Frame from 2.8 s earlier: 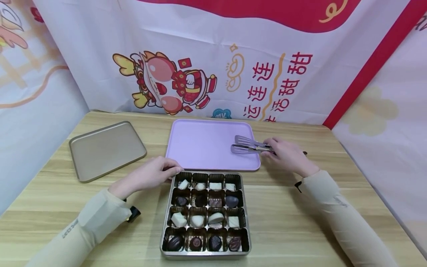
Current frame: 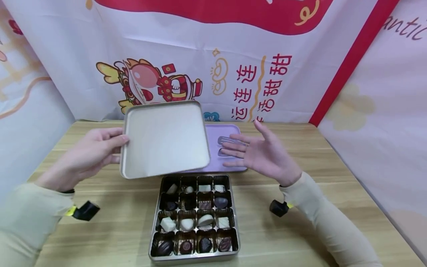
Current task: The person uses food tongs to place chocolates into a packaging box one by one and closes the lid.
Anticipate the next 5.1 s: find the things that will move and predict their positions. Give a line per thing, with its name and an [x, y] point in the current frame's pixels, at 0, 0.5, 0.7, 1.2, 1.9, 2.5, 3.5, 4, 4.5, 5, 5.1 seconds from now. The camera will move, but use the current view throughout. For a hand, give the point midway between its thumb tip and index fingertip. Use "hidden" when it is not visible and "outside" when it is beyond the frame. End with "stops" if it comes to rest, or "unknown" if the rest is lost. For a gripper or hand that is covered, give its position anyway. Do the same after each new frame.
square gold tin lid: [165, 139] [203, 162] [209, 160] [211, 167] [199, 146] [194, 174] [192, 214] [194, 213] stops
left hand: [128, 134] [167, 149] [161, 137] [171, 160] [160, 156] [162, 161] [169, 191] [170, 181] [168, 175] [172, 173] [175, 172]
right hand: [237, 129] [221, 151] [226, 150] [228, 150] [239, 151] [224, 151] [216, 185] [220, 186] [220, 180] [220, 172] [216, 170]

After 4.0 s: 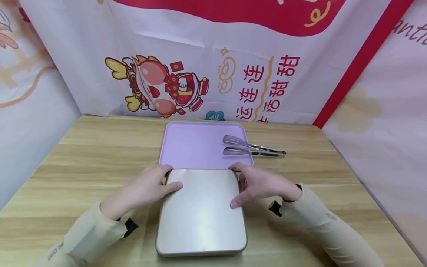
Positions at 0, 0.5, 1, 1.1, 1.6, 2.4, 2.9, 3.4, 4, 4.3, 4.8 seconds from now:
left hand: [176, 178] [175, 172] [178, 170] [181, 169] [188, 172] [189, 171] [186, 167] stops
right hand: [226, 185] [226, 179] [226, 171] [222, 169] [213, 167] [218, 166] [223, 168] [225, 166] [226, 166] [226, 167] [223, 166]

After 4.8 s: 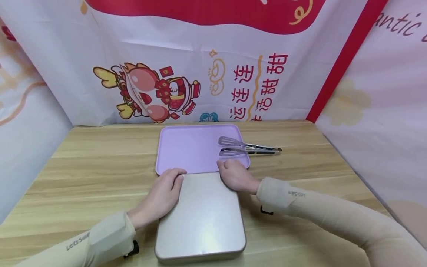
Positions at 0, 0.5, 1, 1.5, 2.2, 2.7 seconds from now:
left hand: [181, 174] [182, 174] [174, 171] [169, 174] [168, 181] unknown

